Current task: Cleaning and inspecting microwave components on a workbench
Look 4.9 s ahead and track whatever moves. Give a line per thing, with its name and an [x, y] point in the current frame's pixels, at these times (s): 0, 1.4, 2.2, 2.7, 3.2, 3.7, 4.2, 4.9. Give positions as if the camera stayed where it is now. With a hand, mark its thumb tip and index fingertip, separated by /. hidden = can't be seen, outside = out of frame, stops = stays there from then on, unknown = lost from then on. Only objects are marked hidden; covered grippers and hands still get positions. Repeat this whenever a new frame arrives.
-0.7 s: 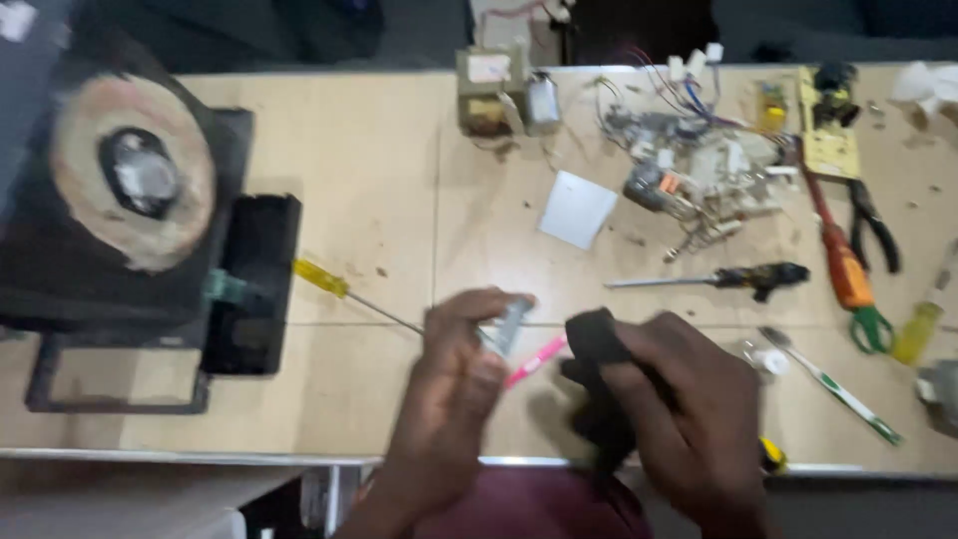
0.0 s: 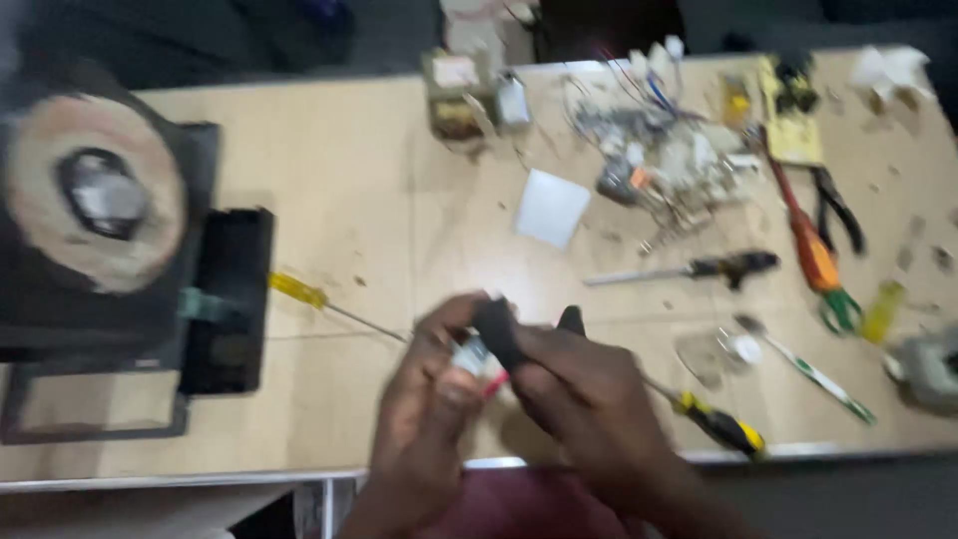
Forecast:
curved metal bracket: [473, 353] [514, 292] [536, 351] [534, 300] [541, 338] [538, 349] [509, 296] [490, 326]
black cloth: [512, 341] [548, 365] [553, 282] [551, 392] [573, 389] [544, 319] [554, 416] [631, 412]
left hand: [450, 376]/[483, 304] [519, 365]/[535, 331] [514, 363]/[548, 330] [533, 360]/[533, 282] [534, 380]/[532, 368] [534, 368]/[552, 363] [495, 341]/[530, 272] [472, 333]/[488, 358]
right hand: [529, 372]/[500, 359] [553, 326]/[541, 314] [545, 315]/[550, 311] [554, 348]/[545, 317] [563, 329]/[557, 339] [555, 341]/[552, 317] [557, 388]/[547, 380] [620, 398]/[597, 382]

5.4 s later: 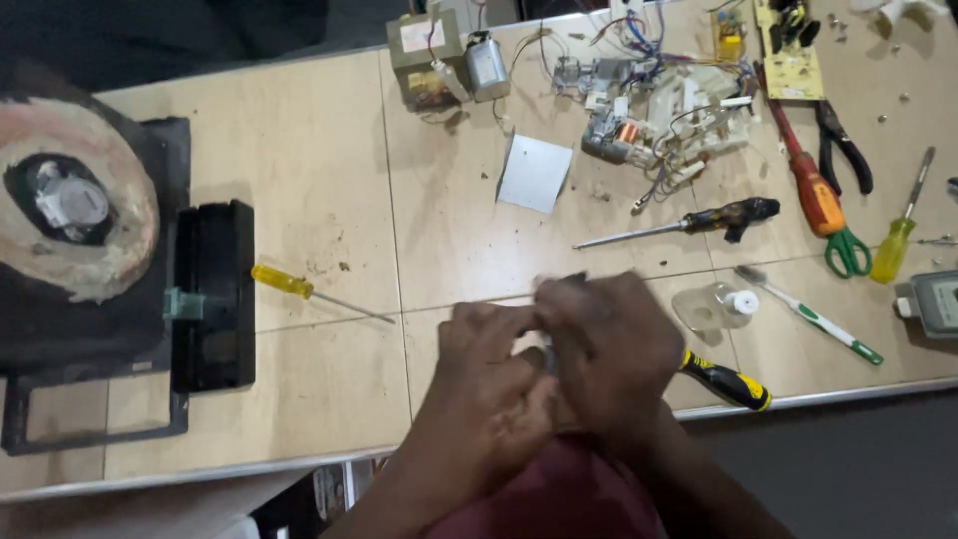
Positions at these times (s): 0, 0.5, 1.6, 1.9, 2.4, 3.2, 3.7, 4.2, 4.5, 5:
curved metal bracket: [534, 344] [524, 329] [507, 313] [522, 313] [531, 338] [504, 267] [481, 270] [444, 319] [468, 306] [426, 284]
black cloth: [575, 287] [579, 336] [536, 343] [505, 356] [534, 419] [562, 292] [571, 304] [595, 271] [472, 404] [463, 486]
left hand: [552, 389]/[552, 378] [493, 334]/[526, 309] [501, 324]/[502, 270] [506, 332]/[474, 249] [498, 336]/[480, 226] [480, 287]/[440, 217] [442, 293]/[469, 218] [415, 334]/[420, 216] [458, 326]/[465, 216] [418, 293]/[421, 205]
right hand: [557, 291]/[551, 286] [558, 333]/[548, 290] [565, 343]/[521, 301] [504, 337]/[490, 290] [548, 352]/[501, 314] [579, 255]/[565, 227] [625, 269]/[629, 240] [597, 253]/[585, 223] [482, 340]/[494, 310] [514, 425]/[462, 432]

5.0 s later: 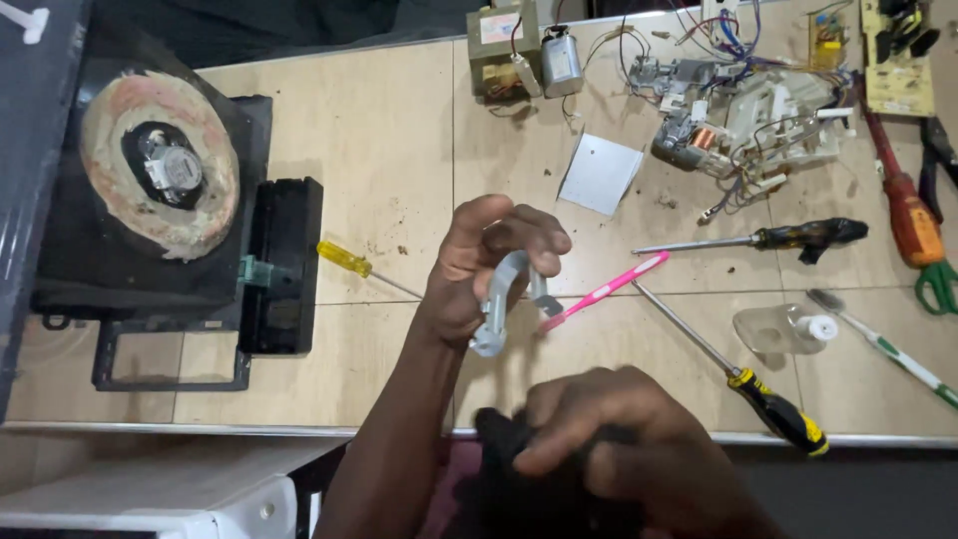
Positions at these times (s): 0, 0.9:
curved metal bracket: [506, 284] [558, 243]
black cloth: [539, 487] [623, 336]
left hand: [498, 292]/[510, 208] [537, 280]/[563, 257]
right hand: [598, 435]/[537, 433] [651, 319]/[671, 291]

